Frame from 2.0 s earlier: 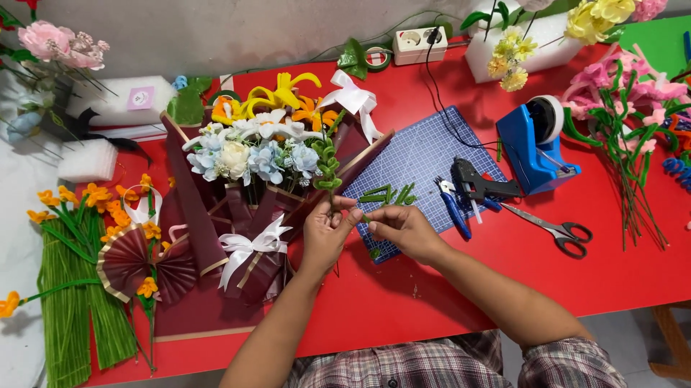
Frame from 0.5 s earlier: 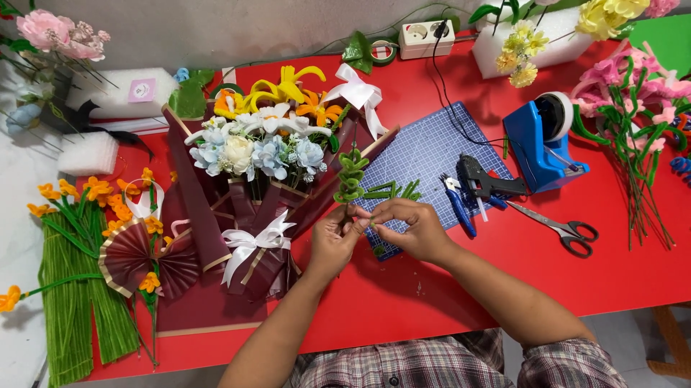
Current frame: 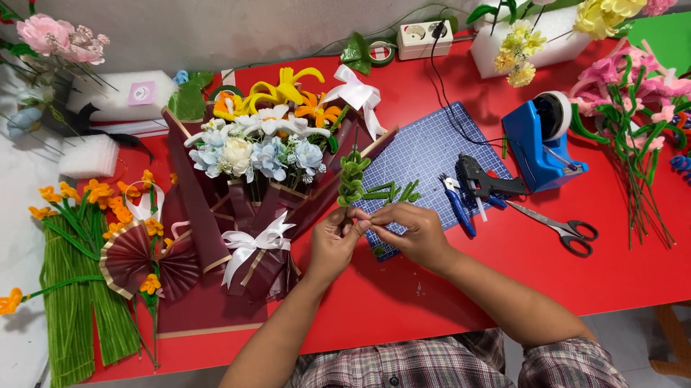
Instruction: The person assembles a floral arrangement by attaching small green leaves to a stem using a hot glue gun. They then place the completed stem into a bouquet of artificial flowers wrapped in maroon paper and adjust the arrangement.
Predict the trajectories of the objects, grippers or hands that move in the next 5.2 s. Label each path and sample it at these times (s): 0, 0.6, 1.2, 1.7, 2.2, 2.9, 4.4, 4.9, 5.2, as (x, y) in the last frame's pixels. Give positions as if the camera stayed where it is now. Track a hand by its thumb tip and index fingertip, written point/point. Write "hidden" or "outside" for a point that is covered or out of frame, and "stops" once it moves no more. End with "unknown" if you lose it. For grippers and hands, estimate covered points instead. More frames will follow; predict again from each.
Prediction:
wire stem with green leaves: (349, 194) (354, 196) (365, 207) (372, 214) (374, 216) stops
left hand: (370, 223)/(368, 219) (348, 219)/(367, 211) (355, 227)/(363, 218) (358, 233)/(365, 239) (360, 235)/(371, 245) stops
right hand: (372, 227)/(370, 222) (400, 201)/(392, 194) (416, 184)/(407, 177) (423, 182)/(418, 175) (413, 181)/(405, 176) (408, 181)/(406, 180) (413, 184)/(407, 177) (415, 184)/(410, 186) (410, 186)/(406, 180)

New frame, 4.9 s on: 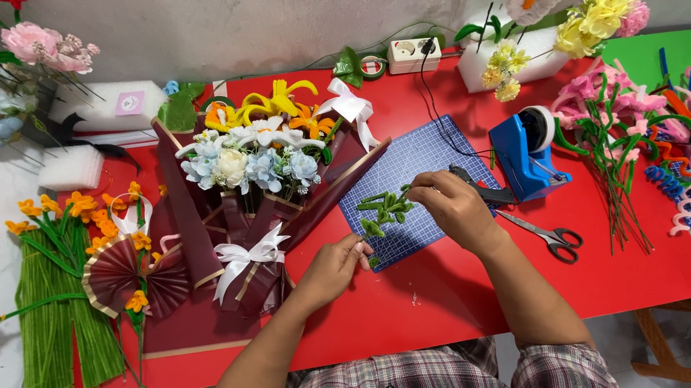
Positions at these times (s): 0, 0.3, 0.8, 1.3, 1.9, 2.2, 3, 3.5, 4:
wire stem with green leaves: (373, 227) (373, 228) (373, 228) (374, 229) (377, 233) (380, 238) (364, 284) (360, 291) (359, 274)
left hand: (359, 247)/(370, 254) (358, 247)/(370, 255) (358, 246)/(366, 254) (357, 248)/(366, 256) (360, 252)/(370, 262) (363, 255)/(374, 260) (345, 277)/(349, 255) (339, 237)/(345, 227) (328, 227)/(334, 215)
right hand: (413, 193)/(407, 195) (407, 196)/(404, 190) (408, 201)/(404, 193) (410, 201)/(405, 198) (410, 206)/(405, 191) (410, 209)/(404, 202) (390, 238)/(382, 239) (379, 243)/(369, 243) (376, 224)/(369, 227)

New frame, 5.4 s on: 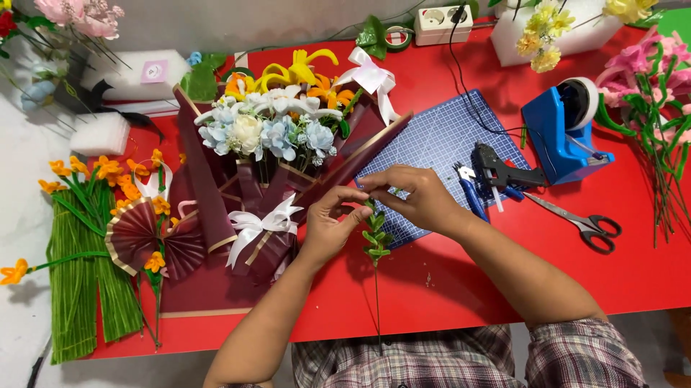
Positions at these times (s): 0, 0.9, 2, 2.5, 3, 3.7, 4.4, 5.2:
small green pipe-cleaner leaf: hidden hidden hidden hidden hidden hidden (421, 178) (417, 157)
left hand: (373, 208)/(366, 195) (364, 207)/(358, 200) (364, 203)/(356, 204) (358, 200)/(339, 189) (360, 200)/(346, 188) (355, 197)/(339, 183) stops
right hand: (371, 191)/(359, 183) (374, 193)/(354, 182) (371, 200)/(351, 188) (372, 197)/(351, 187) (369, 195)/(349, 187) (401, 163)/(387, 149) (428, 178)/(424, 173) (421, 164)/(413, 153)

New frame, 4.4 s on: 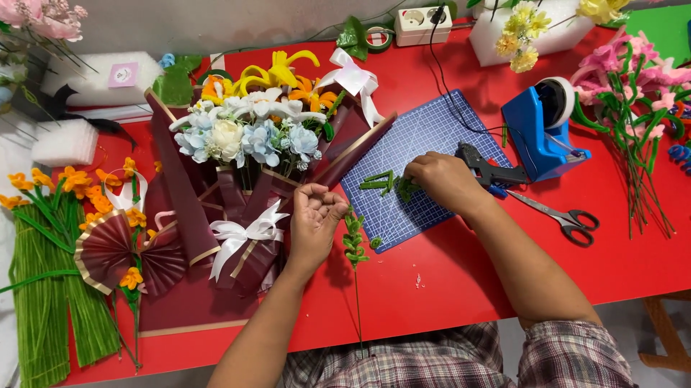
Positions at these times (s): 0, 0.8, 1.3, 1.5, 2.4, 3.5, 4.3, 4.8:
small green pipe-cleaner leaf: (408, 181) (404, 161) (399, 174) (394, 172) (365, 209) (351, 210) (350, 210) (344, 209)
left hand: (342, 204)/(323, 190) (341, 204)/(323, 190) (342, 204)/(324, 190) (343, 205)/(324, 190) (345, 206)/(326, 190) (346, 207)/(326, 190) (347, 210)/(325, 191) (353, 215)/(325, 191)
right hand: (415, 181)/(411, 176) (408, 167)/(400, 157) (405, 171)/(400, 168) (402, 168)/(392, 160) (369, 209)/(360, 201) (360, 210)/(355, 210) (361, 217)/(359, 208) (359, 217)/(357, 208)

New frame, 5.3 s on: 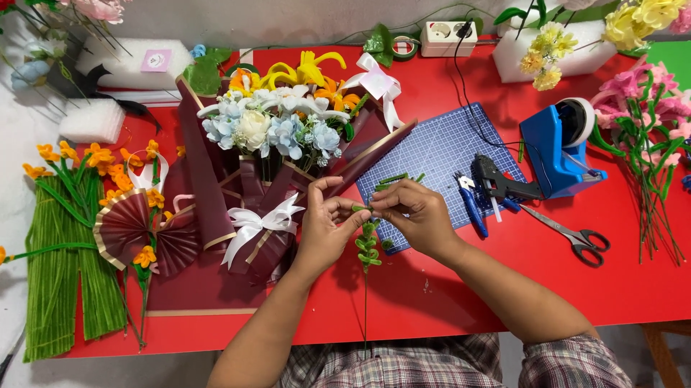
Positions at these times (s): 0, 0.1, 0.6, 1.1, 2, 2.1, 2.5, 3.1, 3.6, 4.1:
left hand: (368, 213)/(340, 180) (367, 213)/(338, 178) (365, 212)/(334, 172) (363, 212)/(333, 172) (364, 211)/(340, 170) (362, 212)/(337, 172) (356, 217)/(331, 176) (358, 218)/(332, 177) (365, 220)/(356, 212) (369, 226)/(362, 215)
right hand: (375, 210)/(374, 205) (375, 209)/(374, 205) (375, 205)/(368, 197) (377, 206)/(374, 206) (419, 182)/(412, 175) (404, 192)/(396, 185) (375, 209)/(370, 202) (369, 212)/(365, 208) (370, 218)/(363, 219) (369, 218)/(364, 219)

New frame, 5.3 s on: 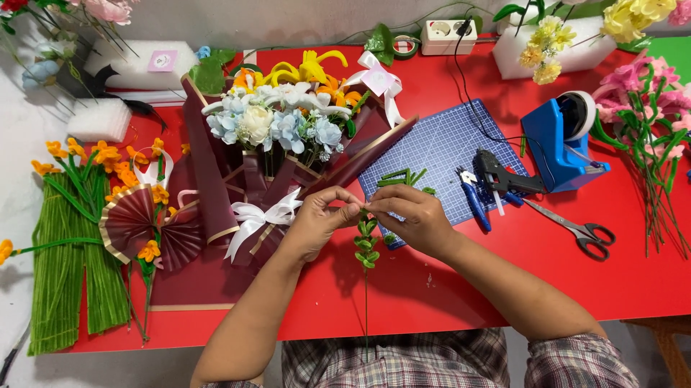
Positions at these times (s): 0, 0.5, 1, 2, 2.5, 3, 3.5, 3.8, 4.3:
wire stem with green leaves: (366, 257) (366, 257) (366, 259) (379, 243) (370, 231) (365, 228) (374, 239) stops
black hot glue gun: (501, 178) (501, 178) (501, 178) (501, 178) (492, 171) (478, 163) (414, 205) stops
small green pipe-cleaner leaf: (363, 210) (363, 210) (367, 209) (383, 200) (367, 183) (356, 183) (367, 191) stops
left hand: (361, 203)/(362, 201) (364, 211)/(348, 181) (365, 212)/(351, 181) (391, 240)/(389, 225) (385, 219)/(365, 198) (376, 211)/(348, 177) (387, 224)/(357, 181) stops
right hand: (373, 208)/(367, 207) (372, 210)/(365, 207) (370, 212)/(364, 198) (441, 171)/(433, 160) (511, 199)/(498, 155) (465, 176)/(469, 180) (408, 215)/(413, 210) (404, 217)/(410, 211) (402, 215)/(412, 211)

